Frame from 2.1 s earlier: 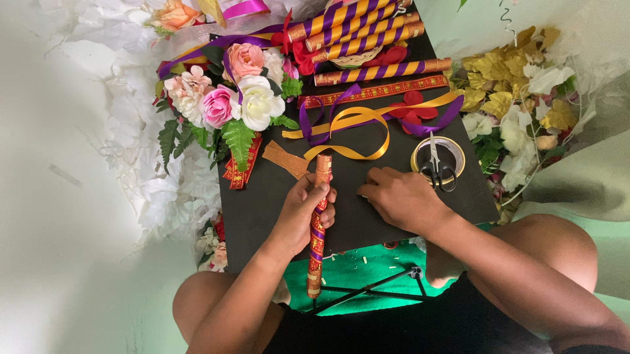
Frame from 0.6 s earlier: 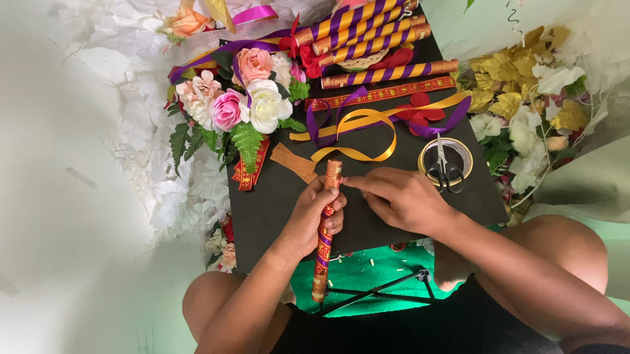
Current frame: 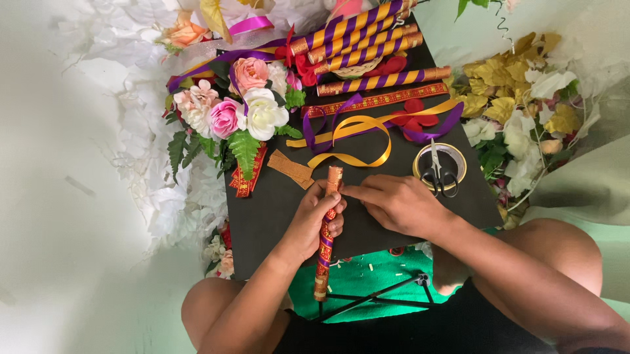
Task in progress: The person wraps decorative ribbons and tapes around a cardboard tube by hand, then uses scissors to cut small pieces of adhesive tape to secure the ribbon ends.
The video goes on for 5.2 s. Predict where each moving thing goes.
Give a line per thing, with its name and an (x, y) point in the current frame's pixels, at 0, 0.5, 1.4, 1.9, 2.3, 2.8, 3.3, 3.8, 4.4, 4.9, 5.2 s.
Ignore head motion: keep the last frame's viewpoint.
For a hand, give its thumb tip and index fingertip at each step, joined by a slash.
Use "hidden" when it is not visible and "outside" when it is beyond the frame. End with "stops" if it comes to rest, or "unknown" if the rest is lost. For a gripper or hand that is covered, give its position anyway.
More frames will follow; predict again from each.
right hand: (366, 198)/(346, 191) (362, 198)/(354, 196) (356, 194)/(345, 182) (358, 193)/(333, 189) (364, 193)/(335, 187) (366, 192)/(332, 187) (368, 190)/(335, 172) (365, 185)/(340, 186) (352, 199)/(347, 191) (356, 194)/(355, 185) (353, 190)/(354, 181)

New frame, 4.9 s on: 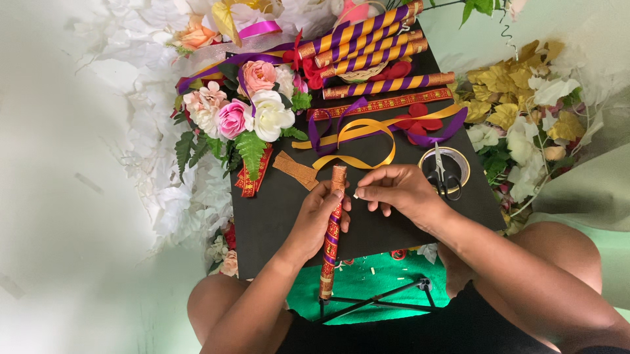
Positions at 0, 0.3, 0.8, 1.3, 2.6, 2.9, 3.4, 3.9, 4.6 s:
left hand: (342, 192)/(348, 185) (344, 193)/(350, 186) (345, 196)/(343, 184) (351, 199)/(343, 185) (340, 191)/(348, 177) (339, 189)/(348, 177) (332, 185)/(341, 173) (333, 188)/(343, 179) (348, 199)/(344, 180)
right hand: (360, 195)/(360, 186) (358, 191)/(358, 183) (352, 187)/(353, 179) (349, 188)/(353, 184) (345, 187)/(346, 191) (348, 186)/(352, 186) (359, 176)/(355, 169) (353, 186)/(350, 176) (350, 190)/(349, 183)

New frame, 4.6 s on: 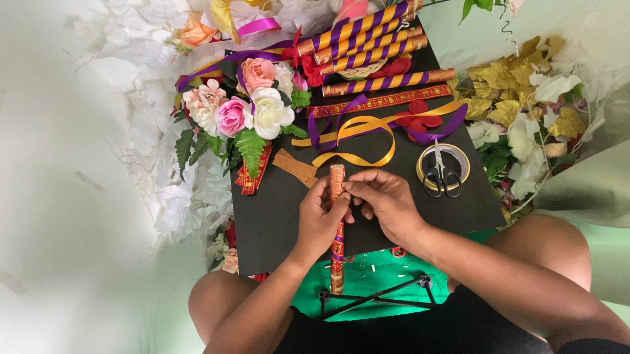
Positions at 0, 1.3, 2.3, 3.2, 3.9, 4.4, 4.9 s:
red and purple ribbon-wrapped tube: (338, 230) (337, 228) (329, 235) (297, 228) (328, 223) stops
red fabric flower: (418, 117) (418, 117) (418, 117) (418, 117) (417, 118) (426, 91) (421, 107)
left hand: (347, 196)/(344, 177) (336, 185)/(347, 175) (331, 185)/(346, 190) (321, 192)/(327, 173) (357, 217)/(355, 198) (351, 197)/(347, 185) (343, 191)/(344, 187)
right hand: (349, 187)/(348, 180) (338, 188)/(343, 172) (337, 186)/(343, 163) (448, 84)/(448, 71) (421, 121)/(431, 111) (434, 95)/(442, 91) (418, 81)/(415, 82)

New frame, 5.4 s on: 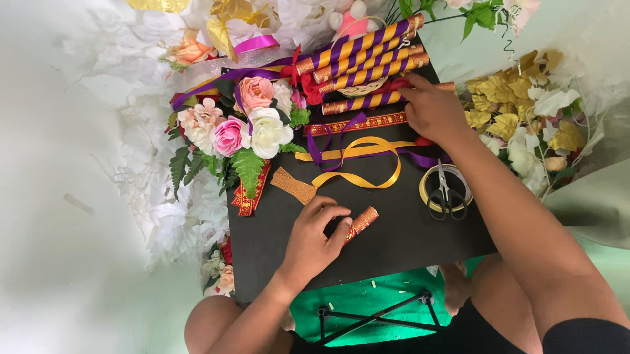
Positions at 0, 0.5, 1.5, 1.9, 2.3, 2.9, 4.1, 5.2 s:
red fabric flower: (394, 86) (395, 90) (331, 210) (327, 205) (327, 208) (315, 197) (306, 186) (326, 202)
purple and gold striped tube: (389, 97) (389, 97) (389, 101) (388, 110) stops
small white flower center piece: hidden hidden hidden hidden hidden (365, 127) (358, 193) (335, 223)
left hand: (347, 216)/(348, 213) (345, 214)/(347, 212) (334, 213)/(338, 208) (330, 209)/(329, 196) (331, 211)/(331, 199) (319, 200)/(297, 184) (308, 189)/(297, 185) (324, 204)/(316, 183)
right hand: (409, 104)/(398, 93) (412, 98)/(404, 96) (396, 117)/(395, 96) (385, 112)/(387, 98) (379, 112)/(386, 95) (360, 134)/(362, 126) (358, 197)/(354, 187) (342, 222)/(331, 222)

